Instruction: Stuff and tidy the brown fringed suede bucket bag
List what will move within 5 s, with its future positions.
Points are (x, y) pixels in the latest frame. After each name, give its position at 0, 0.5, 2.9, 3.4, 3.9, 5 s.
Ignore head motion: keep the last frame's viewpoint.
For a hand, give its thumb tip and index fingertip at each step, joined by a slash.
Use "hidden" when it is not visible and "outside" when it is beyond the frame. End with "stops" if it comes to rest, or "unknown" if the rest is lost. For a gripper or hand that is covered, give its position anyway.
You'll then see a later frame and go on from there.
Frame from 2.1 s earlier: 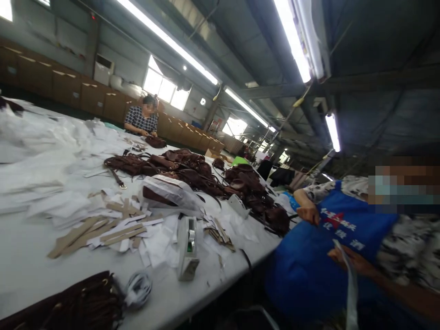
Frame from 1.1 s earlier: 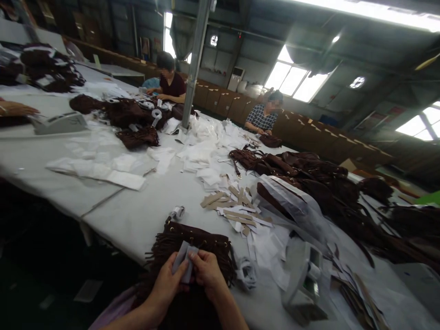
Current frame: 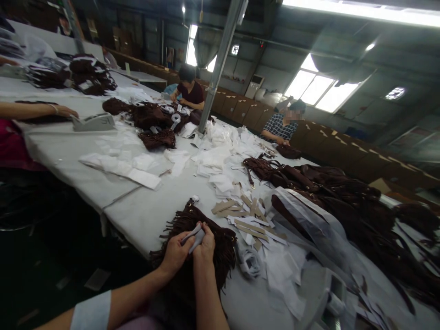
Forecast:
white tissue paper wrap: (195, 238) (195, 240) hidden hidden (205, 254) (201, 261)
right hand: (202, 221)/(202, 224) (201, 234)/(200, 246) unknown

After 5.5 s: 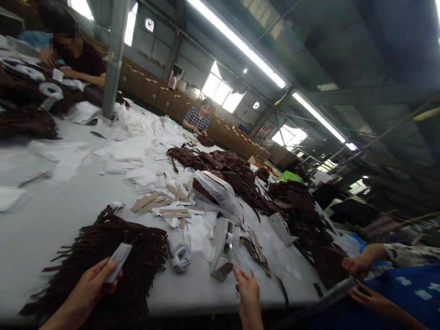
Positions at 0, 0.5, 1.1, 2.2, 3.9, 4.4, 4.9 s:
white tissue paper wrap: (118, 262) (115, 258) (106, 256) (109, 251) (118, 263) (109, 260) (109, 257)
left hand: (122, 262)/(120, 264) (121, 258)/(120, 264) (117, 251)/(118, 258) (111, 251)/(112, 256) (115, 266)/(114, 272) (118, 259)/(117, 265) (116, 260)/(117, 264)

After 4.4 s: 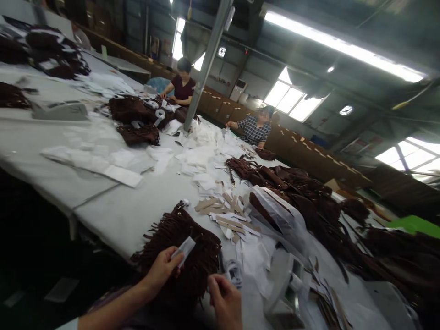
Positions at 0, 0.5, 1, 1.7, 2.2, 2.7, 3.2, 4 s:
brown fringed suede bag: (179, 258) (179, 258) (179, 258) (179, 258) (179, 258) (184, 255) (184, 247) (183, 243)
white tissue paper wrap: (183, 251) (183, 248) (187, 249) (188, 247) (186, 246) (187, 240) stops
coiled strap wrapped in white paper: (233, 274) (233, 274) (233, 274) (233, 274) (233, 274) (234, 271) (237, 249) hidden
left hand: (187, 252)/(185, 257) (186, 253)/(185, 257) (188, 243)/(186, 255) (188, 245)/(188, 252) (185, 241)/(192, 240) (182, 210)/(183, 207) (190, 206)/(190, 200) (204, 219)/(201, 216)
right hand: (212, 278)/(208, 282) (186, 250)/(186, 260) (187, 248)/(190, 262) (191, 248)/(185, 261) (191, 246)/(184, 255) (241, 273)/(239, 282) (247, 250)/(256, 250) (213, 216)/(208, 214)

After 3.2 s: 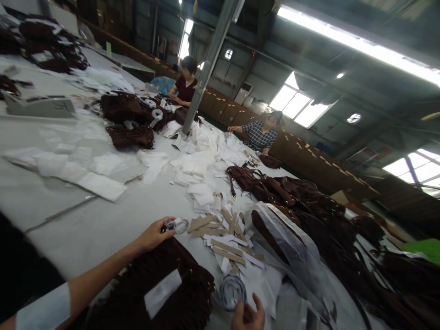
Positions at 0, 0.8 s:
left hand: (175, 230)/(177, 221) (190, 253)/(188, 244)
right hand: (244, 296)/(256, 293) (203, 248)/(197, 242)

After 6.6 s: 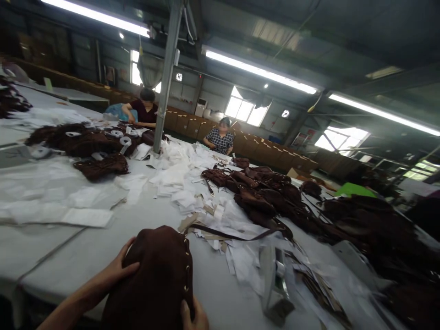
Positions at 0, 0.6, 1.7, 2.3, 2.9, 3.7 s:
brown fringed suede bag: (153, 280) (147, 266) (165, 289) (166, 300) (173, 296) (174, 296)
left hand: (139, 255)/(137, 236) (153, 268)/(174, 229) (173, 275)/(180, 268) (166, 258)/(164, 257) (175, 249)/(170, 251) (122, 233)/(119, 236)
right hand: (186, 297)/(185, 287) (209, 270)/(196, 267) (197, 244)/(197, 237) (197, 254)/(195, 271) (198, 250)/(196, 251) (187, 285)/(184, 277)

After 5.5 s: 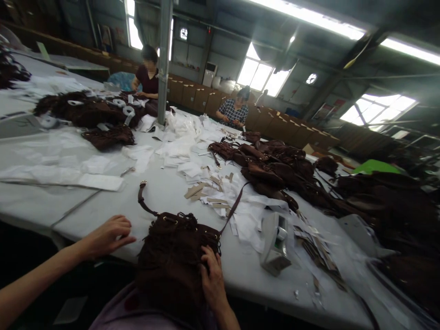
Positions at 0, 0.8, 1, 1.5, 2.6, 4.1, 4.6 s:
brown fringed suede bag: (177, 261) (180, 259) (179, 261) (177, 260) (182, 252) (205, 238) hidden
right hand: (203, 264)/(199, 261) (219, 260)/(224, 246) (194, 252)/(190, 244) (236, 263)/(235, 258) (198, 248)/(197, 238) unknown

